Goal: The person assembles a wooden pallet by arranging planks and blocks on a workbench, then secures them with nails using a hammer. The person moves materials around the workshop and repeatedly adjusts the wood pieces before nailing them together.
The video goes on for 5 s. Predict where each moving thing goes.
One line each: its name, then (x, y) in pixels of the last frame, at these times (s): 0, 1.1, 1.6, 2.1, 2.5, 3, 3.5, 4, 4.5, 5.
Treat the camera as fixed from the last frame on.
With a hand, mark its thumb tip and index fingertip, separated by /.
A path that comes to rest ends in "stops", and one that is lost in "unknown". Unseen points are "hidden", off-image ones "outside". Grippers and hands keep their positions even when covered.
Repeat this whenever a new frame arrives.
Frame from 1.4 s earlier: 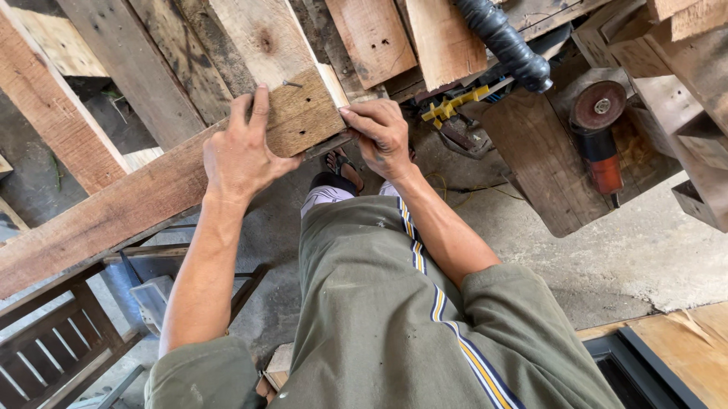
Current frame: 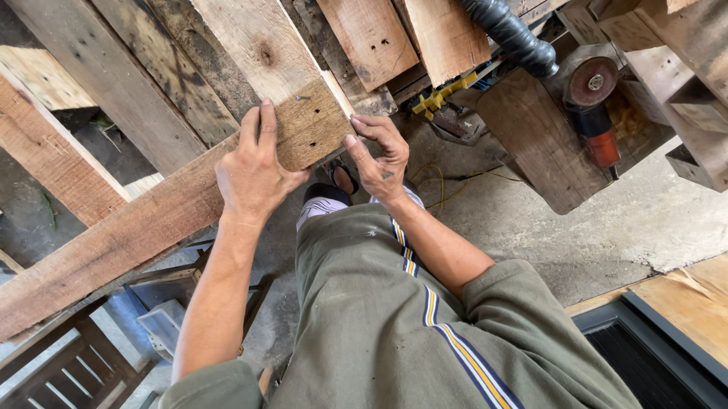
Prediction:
long reddish-brown wooden plank: (159, 210) (161, 227) (154, 224) (170, 211) (174, 208) (183, 205) (183, 209) (184, 205) (183, 208) (195, 195)
claw hammer with black wrapped handle: (489, 14) (489, 14) (489, 14) (489, 14) outside (410, 116) (425, 124) (434, 117) (463, 126) (413, 214)
left hand: (308, 177)/(263, 101) (303, 149)/(258, 111) (312, 165)/(252, 115) (320, 165)/(249, 112) (317, 166)/(245, 111) (321, 171)/(248, 113) (321, 175)/(247, 118) (323, 172)/(249, 115) (307, 165)/(253, 110) (292, 101)/(261, 93)
right hand: (347, 139)/(352, 126) (348, 143)/(355, 121) (344, 136)/(342, 127) (410, 50)/(418, 12) outside (396, 157)/(404, 134) (403, 171)/(401, 145) (399, 160)/(407, 154) (447, 186)/(435, 155) (410, 206)/(409, 194)

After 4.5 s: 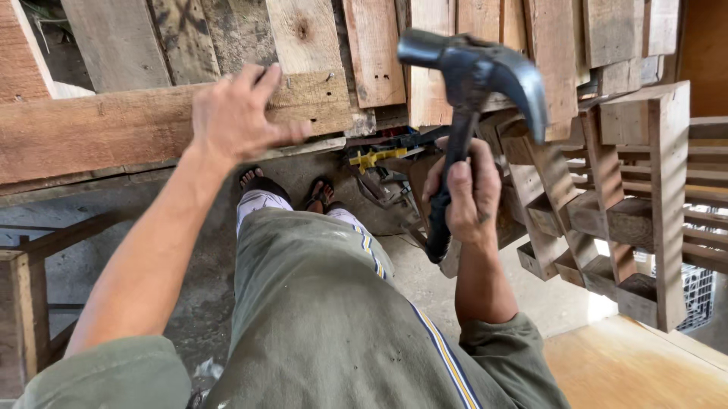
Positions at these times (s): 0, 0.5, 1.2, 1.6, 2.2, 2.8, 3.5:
long reddish-brown wooden plank: (148, 125) (156, 123) (138, 121) (139, 120) (139, 117) (109, 118) (164, 125)
claw hammer with black wrapped handle: (461, 139) (363, 225) (369, 199) (368, 201) (367, 203) (351, 209) (392, 219)
left hand: (309, 134)/(269, 70) (308, 80)/(268, 65) (303, 70)/(266, 66) (304, 69)/(263, 64) (299, 91)/(278, 11) (301, 81)/(279, 29) (296, 86)/(262, 9)
right hand: (459, 164)/(445, 147) (369, 214)/(373, 201) (365, 197)/(379, 179) (363, 199)/(378, 184) (364, 210)/(376, 201) (348, 199)/(354, 189) (406, 217)/(395, 200)

